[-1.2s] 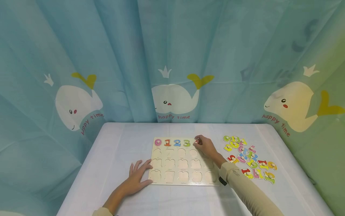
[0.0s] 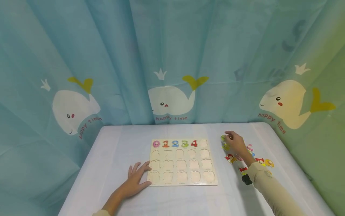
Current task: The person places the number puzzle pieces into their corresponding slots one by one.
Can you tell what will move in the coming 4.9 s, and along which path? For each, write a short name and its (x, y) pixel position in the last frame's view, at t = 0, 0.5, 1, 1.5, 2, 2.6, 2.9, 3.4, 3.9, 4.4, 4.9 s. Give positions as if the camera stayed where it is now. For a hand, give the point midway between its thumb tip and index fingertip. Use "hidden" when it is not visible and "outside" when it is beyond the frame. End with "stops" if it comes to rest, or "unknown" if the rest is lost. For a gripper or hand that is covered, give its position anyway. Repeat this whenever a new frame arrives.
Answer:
yellow number 5 puzzle piece: (226, 147) (226, 147) (226, 147) (226, 147) (226, 147) (223, 145) (217, 144) (203, 143) stops
right hand: (225, 135) (240, 135) (249, 140) (238, 141) (224, 144) (222, 142) (215, 141) (203, 141) stops

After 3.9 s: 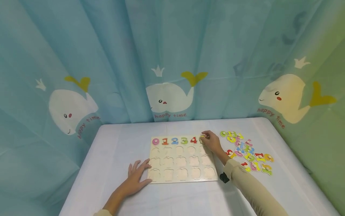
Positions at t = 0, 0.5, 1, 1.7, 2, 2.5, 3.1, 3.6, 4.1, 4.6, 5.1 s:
right hand: (202, 137) (202, 138) (203, 137) (208, 138) (219, 136) (230, 132) (226, 130) (233, 132) (262, 146) (271, 155) (267, 149)

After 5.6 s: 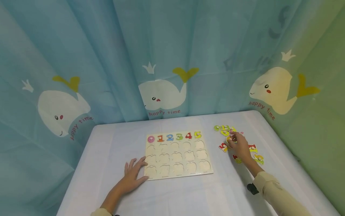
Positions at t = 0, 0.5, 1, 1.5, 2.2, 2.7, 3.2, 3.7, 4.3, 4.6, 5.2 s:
orange number 6 puzzle piece: (230, 140) (201, 143) (176, 147) (157, 148) (150, 148) stops
right hand: (230, 137) (201, 142) (174, 146) (155, 147) (149, 148) (149, 147) (168, 139) (199, 136) (241, 129) (241, 133) (243, 129)

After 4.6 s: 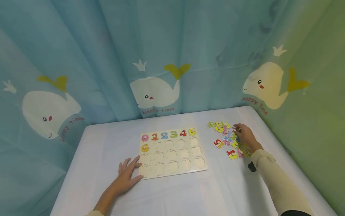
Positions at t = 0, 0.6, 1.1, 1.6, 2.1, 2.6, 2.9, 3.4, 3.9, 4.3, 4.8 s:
pink number 7 puzzle piece: (235, 129) (236, 128) (225, 126) (197, 131) (172, 139) (161, 143) (157, 144) stops
right hand: (234, 129) (237, 125) (225, 125) (197, 129) (172, 137) (161, 140) (157, 141) (157, 142) (168, 135) (192, 131) (214, 129)

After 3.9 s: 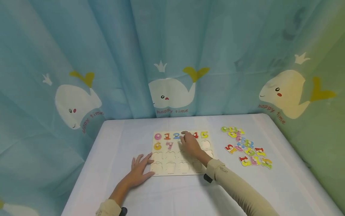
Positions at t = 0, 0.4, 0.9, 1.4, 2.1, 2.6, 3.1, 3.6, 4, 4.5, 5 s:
yellow number 8 puzzle piece: (232, 135) (232, 135) (232, 135) (232, 135) (232, 135) (231, 133) (229, 132) (209, 137) (190, 143) (181, 143) (180, 143)
right hand: (181, 135) (204, 134) (226, 133) (245, 134) (233, 133) (232, 132) (230, 131) (209, 134) (189, 142) (179, 142) (179, 142)

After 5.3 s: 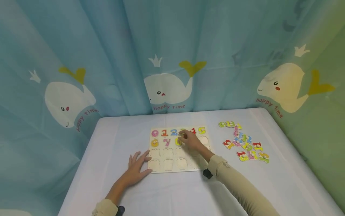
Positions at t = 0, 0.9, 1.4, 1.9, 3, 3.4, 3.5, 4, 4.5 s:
green number 9 puzzle piece: (222, 124) (222, 124) (222, 124) (222, 124) (221, 124) (213, 128) (209, 131) (198, 138) (190, 140)
right hand: (178, 137) (218, 133) (236, 130) (250, 135) (221, 123) (213, 128) (209, 131) (198, 136) (189, 137)

